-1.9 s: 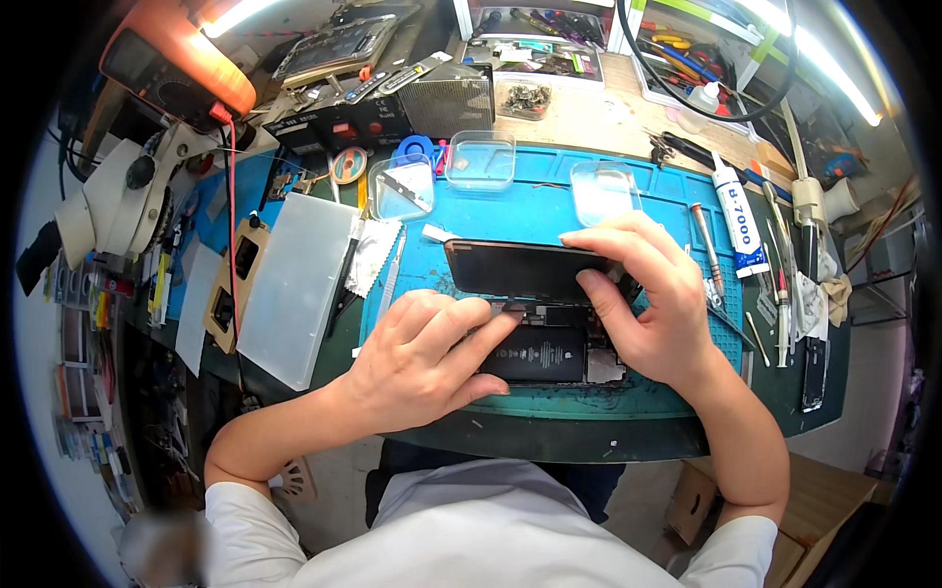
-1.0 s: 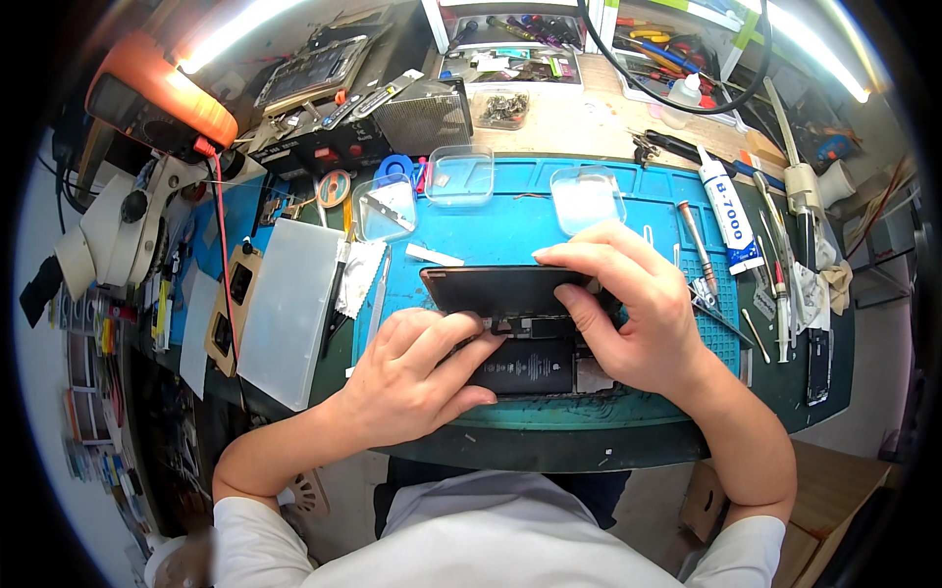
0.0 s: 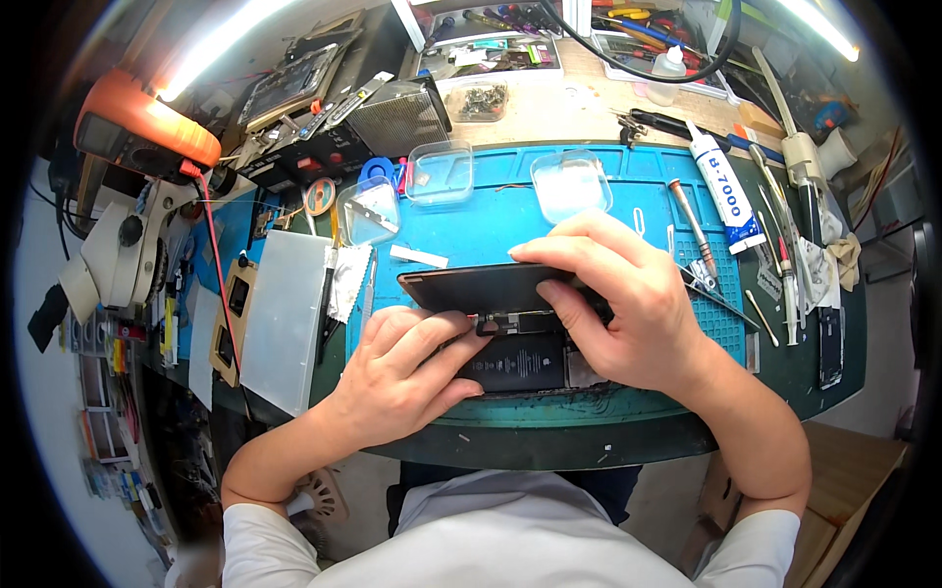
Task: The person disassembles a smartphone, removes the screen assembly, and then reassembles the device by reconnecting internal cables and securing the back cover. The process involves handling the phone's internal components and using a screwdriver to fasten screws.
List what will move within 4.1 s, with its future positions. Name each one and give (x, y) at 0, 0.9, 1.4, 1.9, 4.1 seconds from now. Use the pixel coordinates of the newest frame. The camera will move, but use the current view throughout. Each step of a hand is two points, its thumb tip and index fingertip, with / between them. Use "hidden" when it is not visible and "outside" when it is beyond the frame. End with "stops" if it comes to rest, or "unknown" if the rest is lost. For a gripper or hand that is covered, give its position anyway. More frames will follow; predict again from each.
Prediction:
right hand: (556, 282)/(535, 259) (560, 286)/(535, 257) (546, 288)/(529, 255) (536, 288)/(527, 268) (554, 283)/(531, 255)

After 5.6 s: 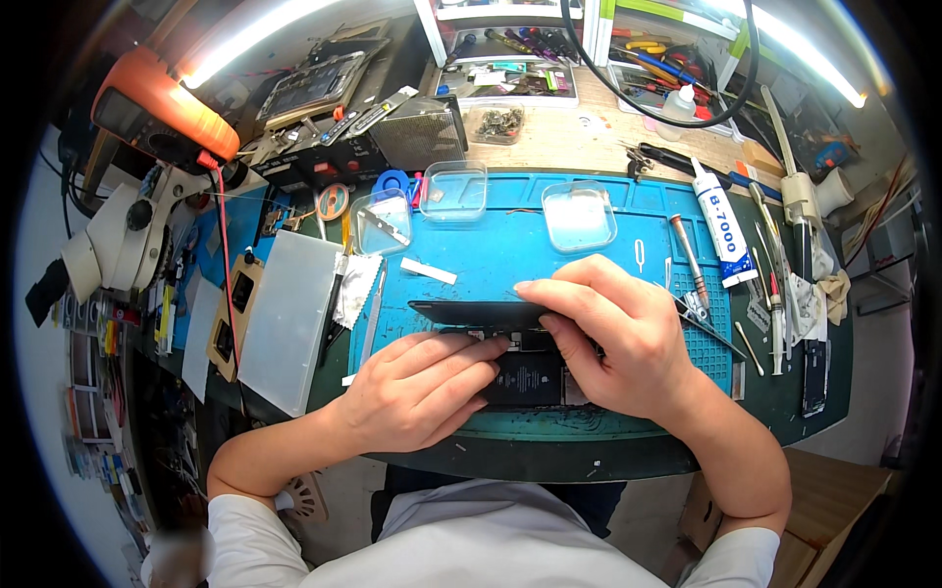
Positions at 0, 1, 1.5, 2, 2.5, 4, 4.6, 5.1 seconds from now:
black phone screen assembly: (486, 313) (486, 314) (486, 314) (486, 312) (486, 313) (489, 313) (495, 322) (491, 352)
left hand: (473, 398)/(486, 367) (485, 410)/(495, 367) (476, 394)/(492, 367) (473, 391)/(496, 364) (462, 385)/(485, 360) (450, 382)/(494, 344) (437, 389)/(464, 380) (470, 406)/(466, 279)
right hand: (561, 318)/(539, 293) (561, 316)/(539, 292) (561, 312)/(538, 290) (559, 311)/(537, 290) (559, 311)/(537, 290) (555, 310)/(535, 288) (562, 318)/(545, 303) (577, 371)/(553, 363)

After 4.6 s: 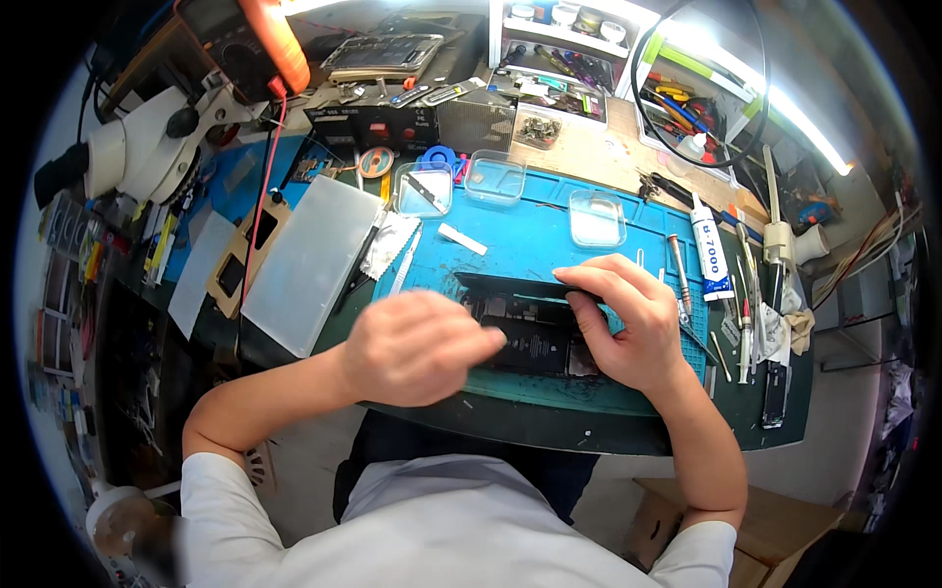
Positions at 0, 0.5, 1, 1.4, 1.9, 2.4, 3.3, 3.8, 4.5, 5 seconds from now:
black phone screen assembly: (523, 290) (511, 317) (515, 336) (524, 337) (531, 340) (517, 314) (494, 275) (493, 277) (497, 284) (512, 298)
smartphone body: (530, 344) (530, 344) (524, 339) (532, 341) (538, 341) (521, 313) (489, 273) (486, 280) (492, 288) (507, 300)
metal tweezers: (696, 341) (696, 341) (696, 341) (696, 341) hidden hidden hidden hidden (662, 294) (653, 257)
left hand: (459, 343)/(495, 332) (488, 362)/(504, 248) (492, 372)/(520, 275) (484, 373)/(521, 283) (486, 374)/(532, 278) (522, 223)/(539, 296) (455, 200)/(545, 231) (459, 207)/(536, 230) (465, 210)/(543, 238) (487, 224)/(561, 254)
right hand: (578, 296)/(570, 278) (582, 344)/(569, 330) (581, 375)/(557, 328) (578, 379)/(561, 311) (581, 378)/(560, 298) (597, 335)/(533, 275) (616, 269)/(624, 181) (617, 257)/(627, 220) (675, 301)/(680, 298) (679, 222)/(688, 224)

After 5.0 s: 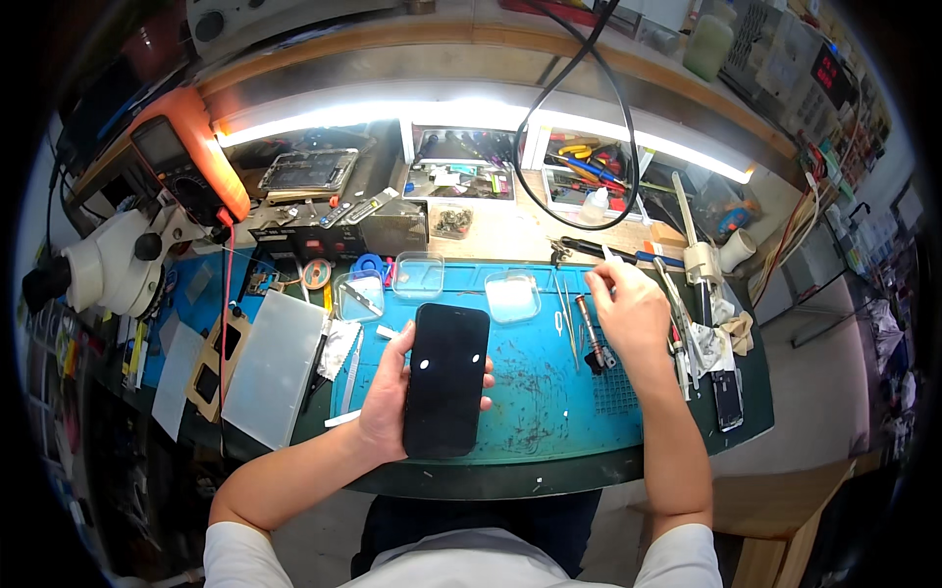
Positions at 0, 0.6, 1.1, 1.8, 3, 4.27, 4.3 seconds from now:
black phone screen assembly: (446, 381) (465, 362) (475, 384) (479, 385) stops
smartphone body: (446, 381) (465, 362) (475, 384) (479, 385) stops
small metal screwdriver: (590, 331) (586, 311) (608, 324) (608, 324) (607, 333) hidden hidden
B-7000 glue tube: (609, 260) (609, 260) (624, 286) (649, 309) hidden (651, 311) (651, 311)
left hand: (414, 322)/(481, 336) (431, 304)/(499, 319) (440, 323)/(510, 341) (448, 325)/(516, 348) (445, 321)/(517, 343) (441, 320)/(518, 336) (441, 319)/(518, 335)
right hand: (591, 278)/(601, 276) (588, 314)/(587, 293) (624, 283)/(637, 272) (656, 267)/(667, 264) (601, 299)/(609, 292) (564, 320)/(575, 306) (565, 320)/(575, 306)

